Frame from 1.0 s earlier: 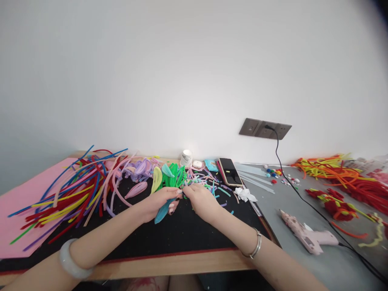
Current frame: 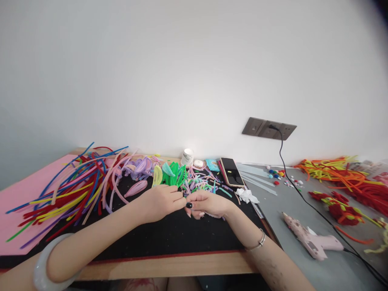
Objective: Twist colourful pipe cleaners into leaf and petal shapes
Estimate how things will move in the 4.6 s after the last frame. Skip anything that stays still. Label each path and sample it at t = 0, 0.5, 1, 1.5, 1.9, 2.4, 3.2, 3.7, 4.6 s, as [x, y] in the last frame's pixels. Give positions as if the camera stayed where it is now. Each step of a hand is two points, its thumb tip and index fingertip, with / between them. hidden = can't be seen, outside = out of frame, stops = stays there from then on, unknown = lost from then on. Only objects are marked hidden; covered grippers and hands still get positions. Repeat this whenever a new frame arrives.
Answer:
light blue pipe cleaner petal: [185, 199] [163, 210] [173, 186] [185, 182] [183, 200] [183, 200] [182, 197] stops
left hand: [177, 202]/[178, 209] [185, 194]/[176, 204] [179, 173]/[181, 176] [177, 179]/[178, 178] [185, 196]/[185, 198] [191, 197]/[184, 204] [189, 194]/[185, 197] [189, 195]/[181, 197] [189, 196]/[185, 199]
right hand: [189, 207]/[190, 215] [189, 197]/[185, 200] [183, 189]/[184, 188] [194, 182]/[195, 183] [191, 189]/[193, 191] [190, 189]/[189, 190] [189, 190]/[190, 195] [188, 194]/[189, 194] [189, 194]/[189, 193]

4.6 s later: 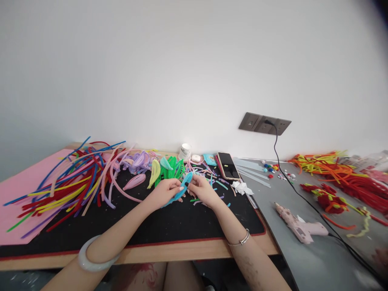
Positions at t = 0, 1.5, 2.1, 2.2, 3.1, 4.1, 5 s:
light blue pipe cleaner petal: [182, 189] [175, 181] [173, 172] [174, 172] [166, 174] [172, 199] [177, 196]
yellow and red handled scissors: hidden [271, 184] [262, 178] [264, 180] [216, 174] [198, 171] [209, 192]
left hand: [187, 188]/[183, 191] [183, 181]/[180, 187] [182, 176]/[180, 179] [182, 178]/[181, 181] [180, 178]/[180, 176] [192, 187]/[189, 194] [193, 174]/[193, 180]
right hand: [186, 186]/[187, 185] [220, 173]/[217, 170] [265, 181]/[262, 180] [266, 182]/[264, 181] [208, 184]/[214, 182] [194, 184]/[201, 182] [201, 197]/[211, 206]

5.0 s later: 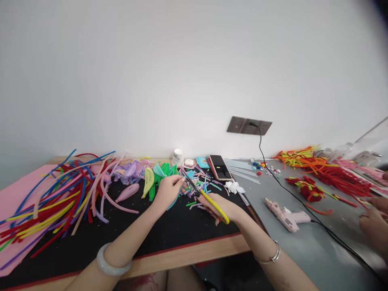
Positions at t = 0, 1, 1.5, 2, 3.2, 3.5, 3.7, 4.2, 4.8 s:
light blue pipe cleaner petal: [173, 202] [178, 183] [171, 194] [180, 202] [181, 189] [180, 188] [181, 189] [178, 191] [185, 184]
yellow and red handled scissors: [202, 195] [203, 194] [229, 182] hidden [241, 175] stops
left hand: [187, 178]/[187, 184] [188, 180]/[188, 185] [186, 179]/[183, 188] [185, 182]/[180, 184] [185, 192]/[182, 196] [185, 192]/[181, 195] [186, 192]/[182, 195] [188, 193]/[188, 193] [190, 197]/[186, 205]
right hand: [196, 200]/[206, 208] [199, 186]/[205, 203] [230, 179]/[234, 185] unknown

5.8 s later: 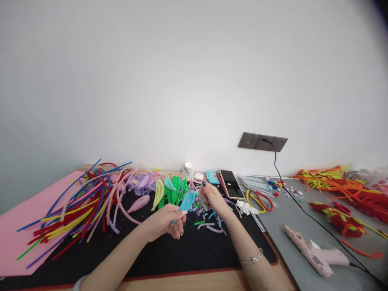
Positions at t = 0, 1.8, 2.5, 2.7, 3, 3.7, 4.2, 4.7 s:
light blue pipe cleaner petal: [187, 203] [180, 197] stops
bunch of pink pipe cleaners: [120, 197] [121, 184] [189, 191] [189, 191] [186, 192] [186, 189] stops
left hand: [190, 210]/[184, 222] [123, 171]/[118, 175] [189, 186]/[184, 187] [185, 184]/[181, 184] [179, 181]/[177, 184] [173, 182]/[174, 184] [168, 178]/[168, 182] [169, 179]/[168, 182]

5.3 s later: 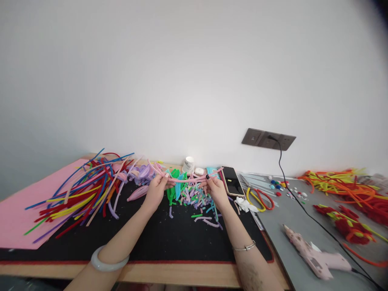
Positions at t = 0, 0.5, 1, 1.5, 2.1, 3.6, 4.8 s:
bunch of pink pipe cleaners: [187, 181] [186, 180] [185, 180] [188, 180] [187, 181] [184, 180] [184, 190]
left hand: [172, 174]/[171, 177] [168, 171]/[168, 175] [166, 172]/[167, 174] [171, 174]/[169, 178] [169, 174]/[168, 179] [167, 173]/[166, 177] [188, 186]/[184, 201]
right hand: [206, 176]/[203, 185] [207, 176]/[205, 185] [200, 186]/[199, 179] [207, 176]/[207, 183] [211, 173]/[210, 180] [204, 179]/[206, 177] [187, 187]/[188, 187]

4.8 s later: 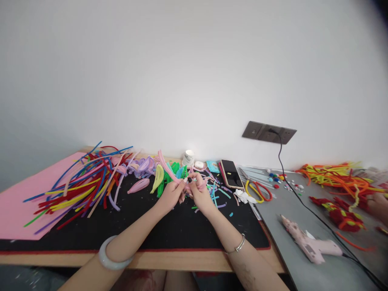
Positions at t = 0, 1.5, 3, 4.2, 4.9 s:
bunch of pink pipe cleaners: [185, 183] [191, 188] [195, 191] [198, 180] [193, 180]
left hand: [189, 179]/[185, 193] [192, 209]/[182, 207] [192, 209]/[186, 211] [190, 184]/[186, 194] [183, 177]/[178, 189]
right hand: [188, 179]/[188, 180] [195, 180]/[194, 178] [203, 173]/[204, 172] [211, 170]/[212, 171] [207, 172]/[209, 173]

